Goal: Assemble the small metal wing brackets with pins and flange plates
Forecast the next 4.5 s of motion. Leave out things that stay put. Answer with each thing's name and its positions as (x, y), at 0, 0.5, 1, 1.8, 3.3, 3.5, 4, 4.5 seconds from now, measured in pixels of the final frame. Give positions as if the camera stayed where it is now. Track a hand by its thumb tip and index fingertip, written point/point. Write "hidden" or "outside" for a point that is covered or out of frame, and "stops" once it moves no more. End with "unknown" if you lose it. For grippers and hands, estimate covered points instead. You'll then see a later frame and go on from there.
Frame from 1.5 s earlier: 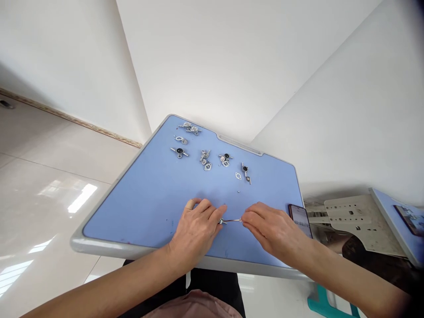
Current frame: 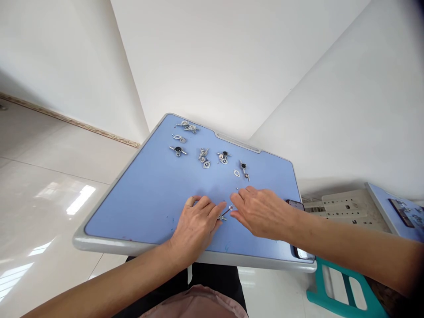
right hand: (236, 211)/(242, 206) (238, 217)/(240, 211) (236, 216)/(238, 210) (230, 212)/(241, 208) (229, 213)/(243, 211) (232, 213)/(242, 212) (240, 215)/(243, 215) (231, 202)/(238, 206)

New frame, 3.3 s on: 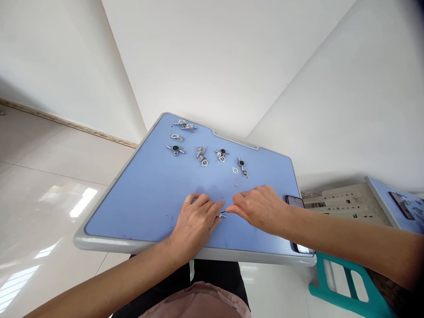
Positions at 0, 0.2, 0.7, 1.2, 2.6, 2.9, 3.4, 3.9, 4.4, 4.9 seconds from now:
thin clear-handled screwdriver: (227, 211) (231, 208) (232, 210) (228, 207) (228, 215) (228, 216) (227, 216) (225, 215) (228, 217) (242, 248)
left hand: (218, 212)/(224, 204) (219, 211)/(224, 204) (218, 212)/(224, 204) (216, 213)/(223, 207) (211, 217)/(213, 218) (212, 217)/(214, 218) (213, 216)/(214, 220) (213, 217)/(215, 220) stops
right hand: (228, 209)/(242, 207) (231, 209)/(241, 208) (239, 212)/(243, 211) (230, 198)/(237, 203) (234, 217)/(243, 218) (238, 219)/(244, 220) (232, 219)/(243, 220) (239, 216)/(238, 218) (237, 217)/(235, 218) (242, 232)/(238, 235)

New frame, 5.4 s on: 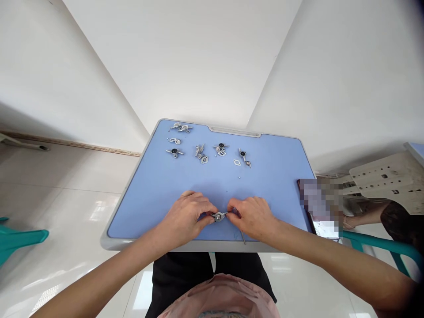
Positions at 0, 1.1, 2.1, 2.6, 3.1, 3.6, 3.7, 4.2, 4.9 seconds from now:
thin clear-handled screwdriver: (241, 232) (234, 217) (238, 226) (235, 235) (240, 237) (239, 240) (240, 238) (243, 232) (240, 230)
right hand: (231, 211)/(231, 212) (228, 212)/(232, 215) (230, 211)/(228, 216) (227, 218)/(225, 219) (229, 222)/(228, 222) (229, 222)/(227, 221) (232, 220)/(229, 220) (231, 214)/(229, 218) (229, 213)/(228, 216)

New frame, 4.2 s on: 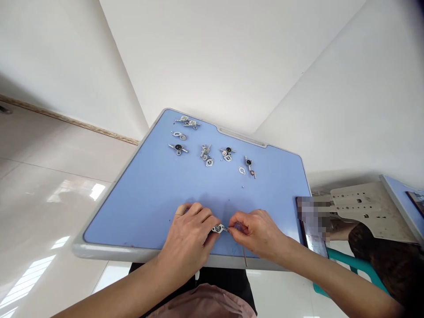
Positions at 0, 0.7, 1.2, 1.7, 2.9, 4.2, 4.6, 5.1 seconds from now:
thin clear-handled screwdriver: (244, 249) (241, 246) (243, 245) (263, 250) hidden hidden hidden hidden
right hand: (232, 227)/(230, 231) (229, 225)/(227, 228) (229, 224)/(228, 230) (254, 226)/(251, 234) (234, 245)/(230, 250) (224, 221)/(223, 228) (222, 219)/(222, 225) (229, 215)/(226, 225)

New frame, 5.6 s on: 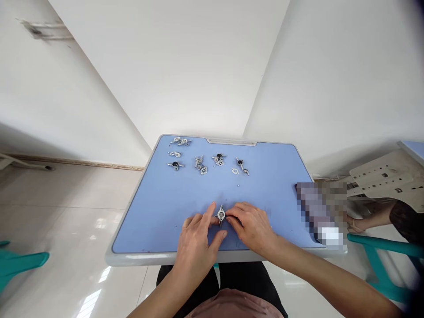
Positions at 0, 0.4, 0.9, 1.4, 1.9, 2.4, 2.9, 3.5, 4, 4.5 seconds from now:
left hand: (219, 228)/(218, 204) (213, 219)/(224, 206) (217, 214)/(221, 207) (214, 210)/(219, 209) (215, 212)/(221, 207) (217, 209)/(217, 210) (214, 212)/(218, 208) (216, 211)/(218, 208) (213, 206)/(214, 213) (210, 206)/(212, 213)
right hand: (229, 216)/(225, 218) (228, 228)/(230, 226) (229, 210)/(227, 209) (223, 215)/(224, 220) (251, 212)/(239, 203) (227, 209)/(226, 213) stops

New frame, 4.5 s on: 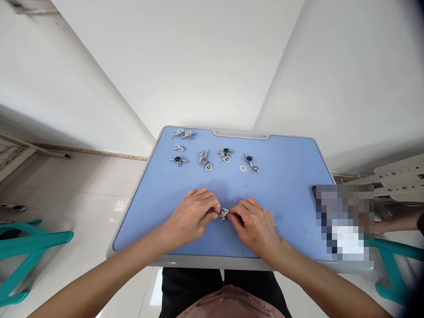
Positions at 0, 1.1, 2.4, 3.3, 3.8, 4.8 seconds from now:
left hand: (214, 209)/(215, 217) (215, 208)/(216, 217) (219, 215)/(223, 215) (215, 217)/(219, 218) (216, 216)/(217, 217) (215, 219)/(218, 215)
right hand: (232, 212)/(232, 217) (227, 213)/(227, 214) (229, 216)/(230, 218) (226, 216)/(229, 223) stops

